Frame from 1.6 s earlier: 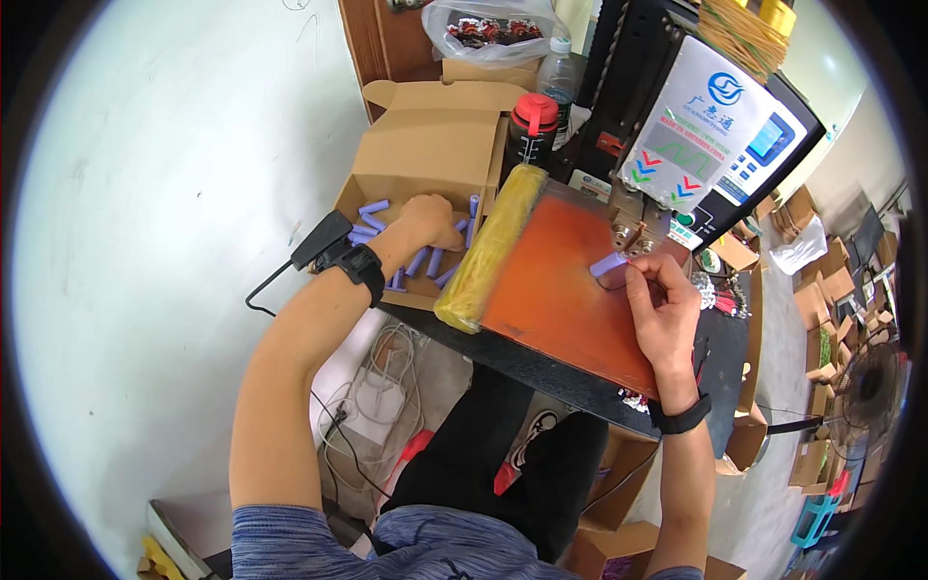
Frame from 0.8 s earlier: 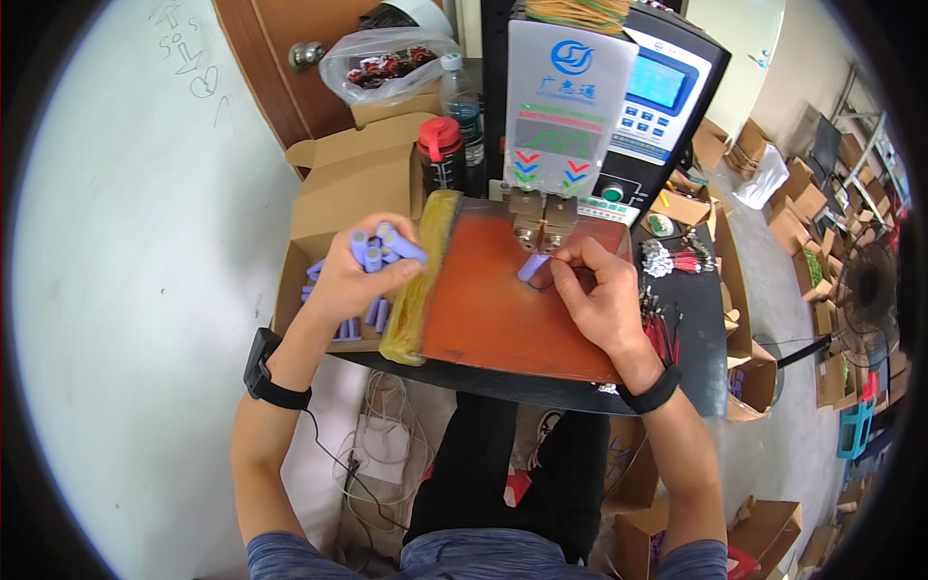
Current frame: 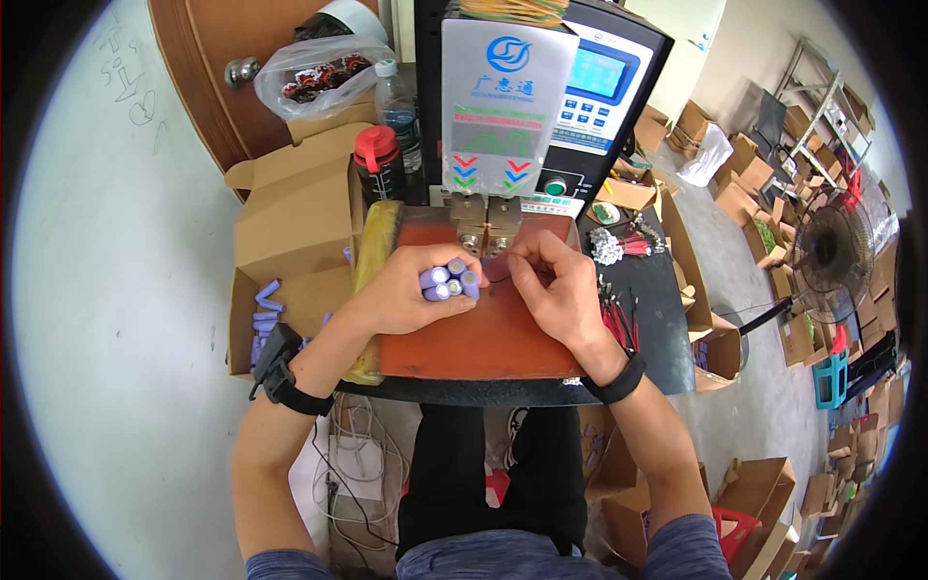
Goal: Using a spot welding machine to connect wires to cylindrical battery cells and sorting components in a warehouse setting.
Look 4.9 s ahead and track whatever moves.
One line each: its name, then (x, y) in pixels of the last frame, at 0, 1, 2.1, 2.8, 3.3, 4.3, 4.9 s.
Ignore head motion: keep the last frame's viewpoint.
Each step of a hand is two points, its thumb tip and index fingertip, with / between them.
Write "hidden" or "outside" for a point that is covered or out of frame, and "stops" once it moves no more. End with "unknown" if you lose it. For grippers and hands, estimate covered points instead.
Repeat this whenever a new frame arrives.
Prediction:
purple battery cell: (470, 284) (459, 280) (461, 270) (464, 272) (470, 272) (474, 266) (481, 268)
red and black wire lead: (505, 275) (655, 345) (625, 322) stops
red and black wire lead: hidden hidden (639, 308) (654, 285) (568, 243) (524, 256) (516, 273)
left hand: (473, 305)/(476, 282) (458, 297)/(457, 274) (462, 285)/(458, 267) (467, 288)/(463, 271) (467, 289)/(467, 268) (471, 283)/(469, 262) (480, 285)/(464, 268)
right hand: (517, 261)/(521, 258) (626, 335)/(635, 336) (640, 295)/(640, 299) (651, 264)/(648, 267) (559, 252)/(555, 244) (515, 259)/(515, 249) (485, 279)/(494, 265)

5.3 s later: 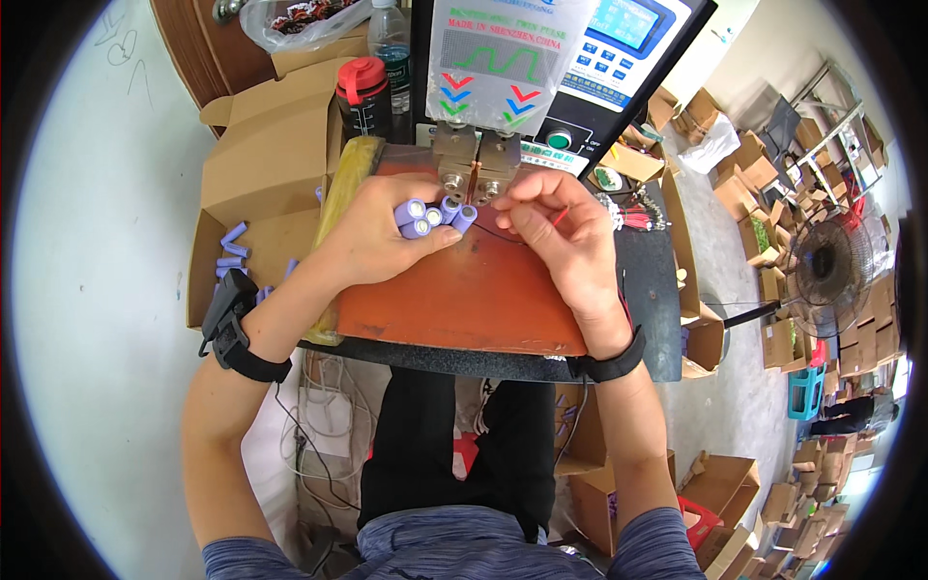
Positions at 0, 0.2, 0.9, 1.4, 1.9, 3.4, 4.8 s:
purple battery cell: (464, 219) (460, 221) (458, 217) (458, 216) (460, 215) (447, 232) (461, 220)
red and black wire lead: (532, 228) (530, 220) (518, 225) (506, 224) (506, 225) (483, 240) (495, 218)
left hand: (455, 238)/(450, 220) (452, 236)/(450, 220) (448, 234)/(443, 213) (450, 233)/(446, 213) (449, 233)/(439, 213) (453, 220)/(453, 191) (454, 244)/(444, 229)
right hand: (510, 201)/(510, 185) (514, 188)/(506, 193) (498, 214)/(501, 211) (493, 215)/(496, 211) (489, 218)/(494, 212) (458, 251)/(477, 229) (494, 222)/(503, 237)

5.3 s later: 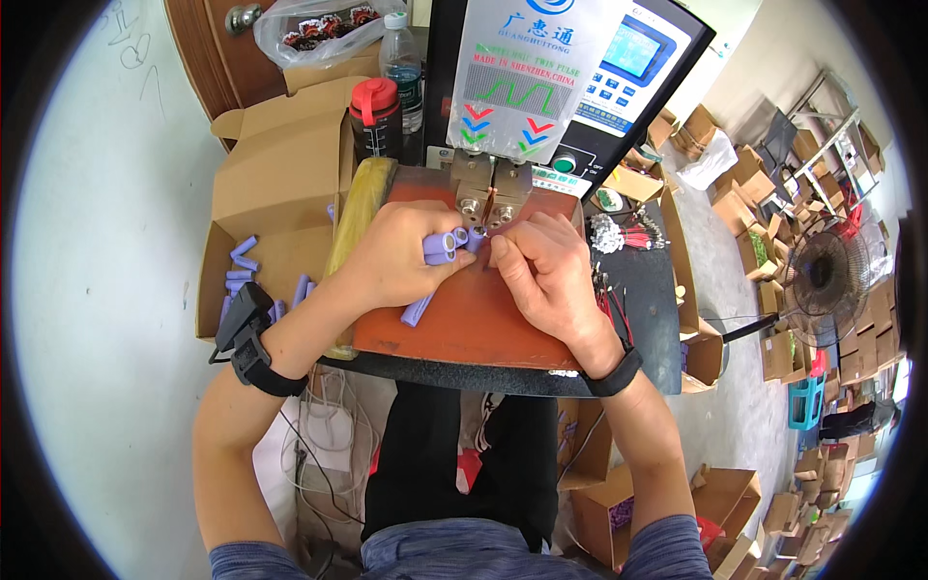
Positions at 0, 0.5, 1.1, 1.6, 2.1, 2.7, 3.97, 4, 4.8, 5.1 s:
bunch of purple battery cells: (444, 245) (444, 244) (447, 246) (447, 245) (401, 216) (410, 257) (405, 235) (411, 235) (420, 228) (420, 230)
purple battery cell: (474, 241) (472, 241) (476, 240) (477, 240) (475, 242) (481, 244) (658, 369) (661, 384) hidden hidden
purple battery cell: (416, 309) (416, 309) (416, 309) (416, 309) (416, 309) (446, 261) hidden hidden hidden hidden
purple battery cell: hidden hidden hidden hidden hidden hidden (442, 242) (447, 242) (459, 239) (460, 238)
red and black wire lead: (502, 236) (500, 235) (501, 236) (503, 235) (508, 233) (509, 239) (682, 367) (687, 381) hidden hidden
red and black wire lead: hidden hidden hidden hidden hidden hidden hidden hidden (628, 303) (652, 317)
left hand: (469, 262)/(454, 247) (466, 262)/(451, 247) (465, 264)/(454, 251) (471, 260)/(453, 251) (452, 234)/(434, 229) (444, 288)/(424, 271) (442, 251)/(448, 233) (444, 250)/(453, 231) (454, 245)/(453, 231) (452, 248)/(460, 230)
right hand: (494, 245)/(508, 257) (493, 243)/(504, 251) (493, 246)/(506, 255) (496, 243)/(506, 251) (504, 242)/(511, 245) (503, 243)/(514, 248) (675, 363)/(671, 369) (683, 382)/(679, 386) (624, 300)/(628, 302) (658, 287)/(654, 284)

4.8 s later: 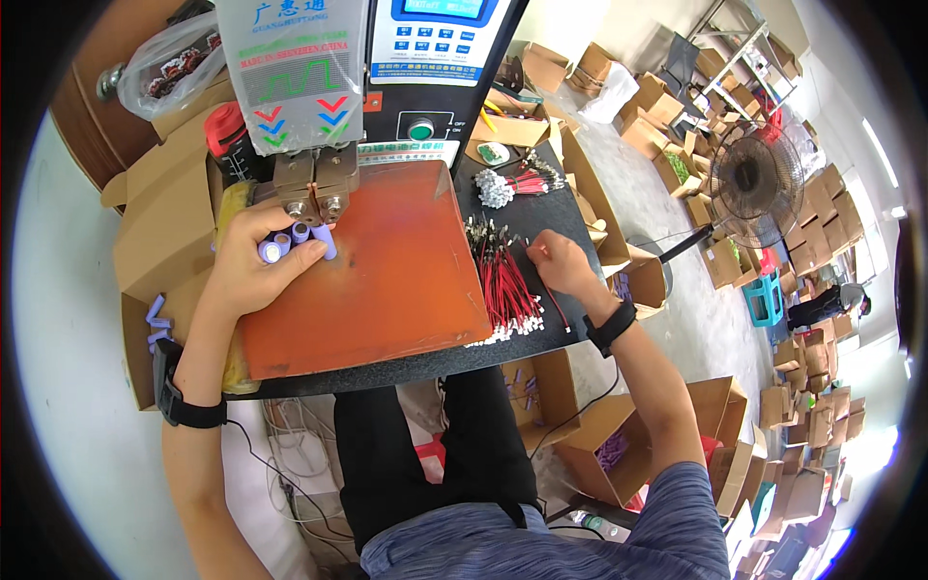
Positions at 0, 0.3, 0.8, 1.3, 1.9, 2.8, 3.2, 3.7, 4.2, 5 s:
bunch of purple battery cells: (283, 242) (285, 244) (292, 240) (300, 244) stops
purple battery cell: (323, 241) (325, 240) (331, 238) (334, 232) stops
red and black wire lead: (538, 252) (565, 261) (564, 239) (545, 184) (443, 174) (395, 237) (385, 212) (366, 215) stops
right hand: (533, 250)/(538, 251) (563, 229)/(558, 226) (559, 236)/(566, 232) (550, 190)/(549, 191) (467, 182)/(459, 173) (412, 239)/(419, 230) (386, 209)/(380, 200) (366, 221)/(370, 213) (360, 223)/(366, 216) (357, 226)/(367, 223)

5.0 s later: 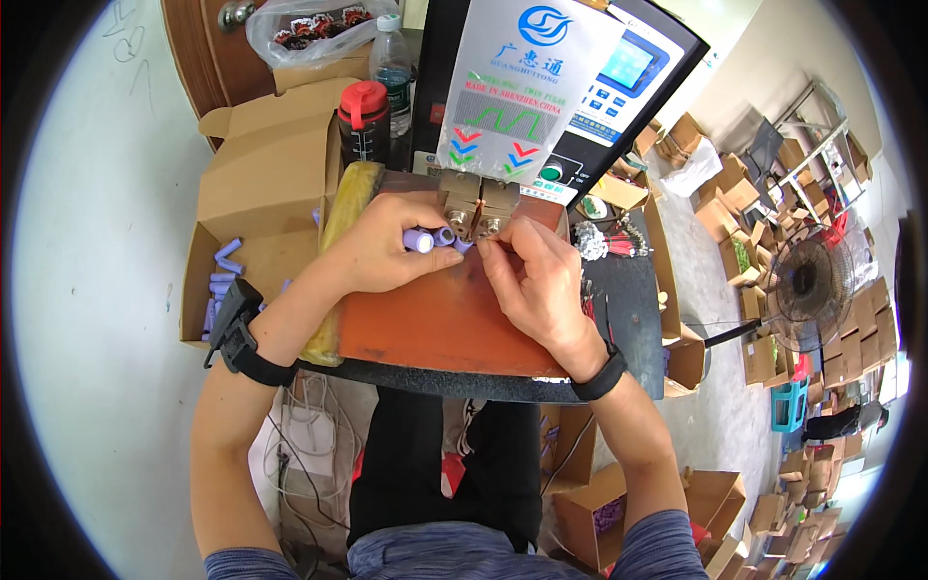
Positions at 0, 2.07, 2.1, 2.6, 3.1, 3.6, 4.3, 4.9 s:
bunch of purple battery cells: (426, 239) (427, 247) (427, 250) (429, 243) (427, 246) (426, 249) (411, 242) (402, 228)
purple battery cell: (463, 244) (461, 247) (461, 247) (461, 240) (459, 243) (463, 248) (651, 429) hidden
red and black wire lead: (493, 241) (502, 242) (502, 242) (503, 240) (500, 240) (503, 236) (680, 424) hidden
left hand: (455, 263)/(455, 243) (457, 268)/(453, 252) (456, 268)/(453, 253) (461, 259)/(452, 254) (457, 266)/(441, 258) (456, 267)/(444, 248) (446, 273)/(441, 245) (441, 245)/(436, 232)
right hand: (487, 244)/(498, 244) (493, 252)/(500, 251) (493, 252)/(500, 251) (487, 244)/(495, 242) (484, 248)/(492, 244) (489, 243)/(495, 239) (671, 421)/(667, 417) (611, 321)/(619, 319)

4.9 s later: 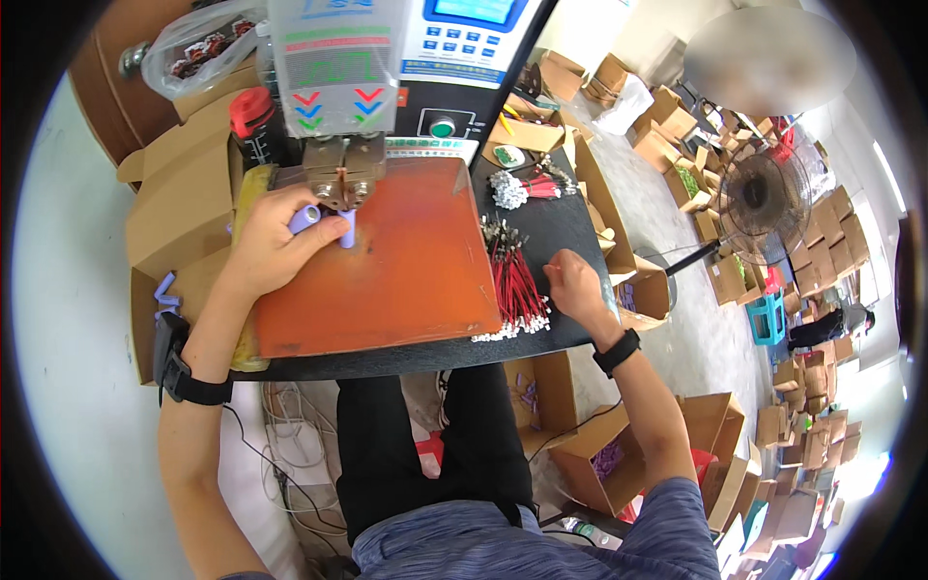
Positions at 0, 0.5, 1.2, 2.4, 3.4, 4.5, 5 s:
bunch of purple battery cells: (303, 219) (320, 223) (330, 221) (326, 219) (314, 213) (337, 231) (338, 232)
red and black wire lead: (552, 280) (456, 208) (402, 207) (394, 211) (375, 221) (390, 211) (390, 212)
left hand: (343, 226)/(337, 215) (358, 240)/(349, 216) (360, 243)/(358, 209) (357, 238)/(354, 213) (345, 224)/(345, 214) (371, 242)/(353, 231) (370, 242)/(354, 231)
right hand: (553, 267)/(561, 264) (496, 206)/(492, 203) (389, 214)/(390, 207) (381, 217)/(389, 211) (377, 235)/(375, 227) (388, 217)/(384, 207) (385, 216)/(385, 209)

